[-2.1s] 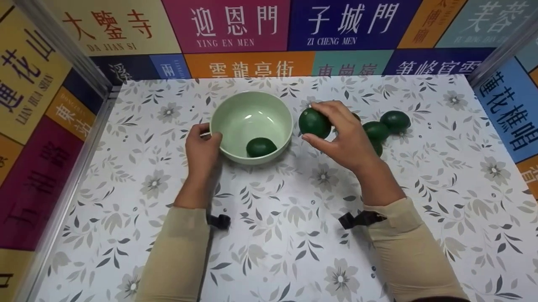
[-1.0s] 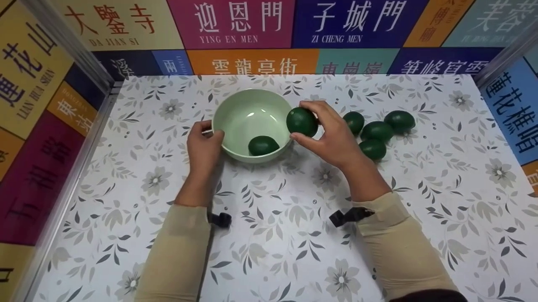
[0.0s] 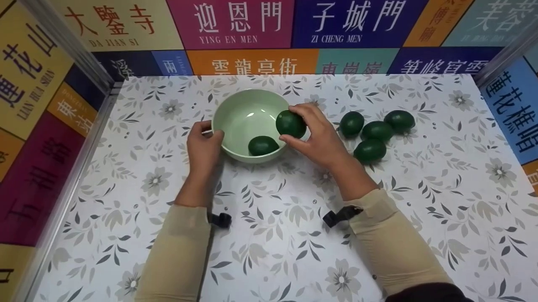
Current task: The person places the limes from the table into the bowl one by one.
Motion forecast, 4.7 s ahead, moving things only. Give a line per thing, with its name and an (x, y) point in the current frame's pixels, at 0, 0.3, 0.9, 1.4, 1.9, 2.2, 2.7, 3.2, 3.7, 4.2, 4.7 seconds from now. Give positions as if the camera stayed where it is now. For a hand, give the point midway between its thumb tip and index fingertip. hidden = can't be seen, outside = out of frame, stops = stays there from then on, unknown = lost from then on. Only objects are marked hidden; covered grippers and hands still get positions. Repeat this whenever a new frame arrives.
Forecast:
dark green lime: (291, 124) (288, 125) (287, 125) (282, 123) (275, 123) (275, 126) (274, 128) (270, 135) (266, 139) (254, 147) (250, 147)
right hand: (290, 120) (287, 122) (286, 121) (281, 118) (273, 119) (273, 120) (272, 123) (268, 130) (264, 134) (263, 141) (259, 145)

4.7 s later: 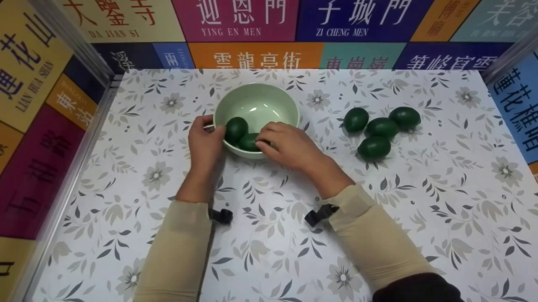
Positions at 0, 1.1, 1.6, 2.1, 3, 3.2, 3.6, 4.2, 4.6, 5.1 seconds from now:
right hand: (262, 140) (264, 142) (271, 140) (277, 138) (319, 131) (327, 132) (342, 133) (359, 131) (368, 131) (369, 135)

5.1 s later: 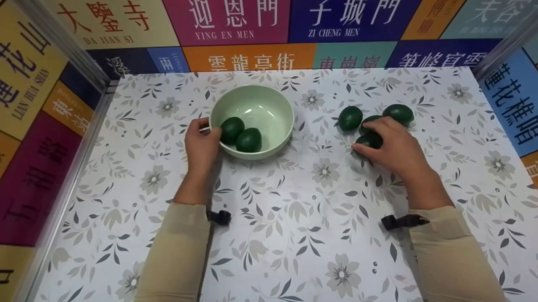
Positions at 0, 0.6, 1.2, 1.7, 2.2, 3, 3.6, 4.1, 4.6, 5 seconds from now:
right hand: (363, 133) (361, 138) (362, 143) (361, 143) (360, 144) (360, 143) (359, 142) (358, 141) (357, 139) (357, 137)

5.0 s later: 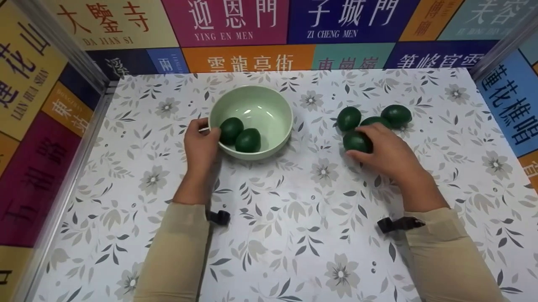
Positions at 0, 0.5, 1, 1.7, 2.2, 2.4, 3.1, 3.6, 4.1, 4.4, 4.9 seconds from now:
dark green lime: (358, 143) (355, 140) (350, 135) (340, 128) (329, 124) (323, 123) (303, 120) (294, 120) (289, 124) (285, 126) (279, 128)
right hand: (356, 138) (354, 135) (348, 131) (339, 124) (328, 120) (322, 119) (303, 115) (294, 115) (288, 121) (285, 123) (280, 125)

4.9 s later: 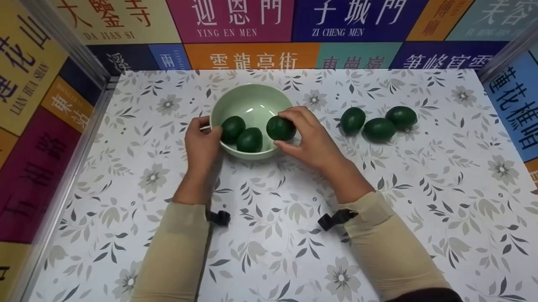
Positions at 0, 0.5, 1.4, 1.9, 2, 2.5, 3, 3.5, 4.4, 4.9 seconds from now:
dark green lime: (282, 128) (275, 130) (269, 134) (264, 141) stops
right hand: (282, 125) (278, 127) (269, 132) (265, 139) (265, 142) (263, 145) (263, 146) (263, 146) (267, 144) (273, 141)

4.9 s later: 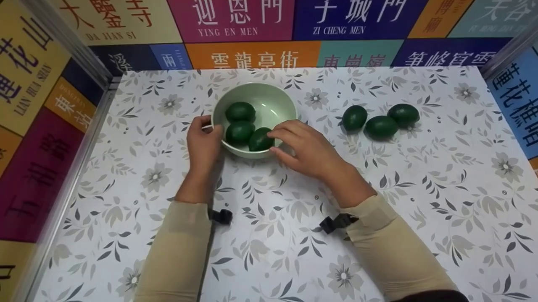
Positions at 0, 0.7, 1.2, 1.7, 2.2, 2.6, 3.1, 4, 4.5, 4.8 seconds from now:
dark green lime: (354, 117) (354, 117) (354, 117) (354, 117) (354, 117) (354, 117) (354, 117) (354, 117) (345, 122) (343, 121)
right hand: (275, 139) (289, 129) (299, 123) (308, 117) (315, 113) (320, 111) (326, 111) (338, 109) stops

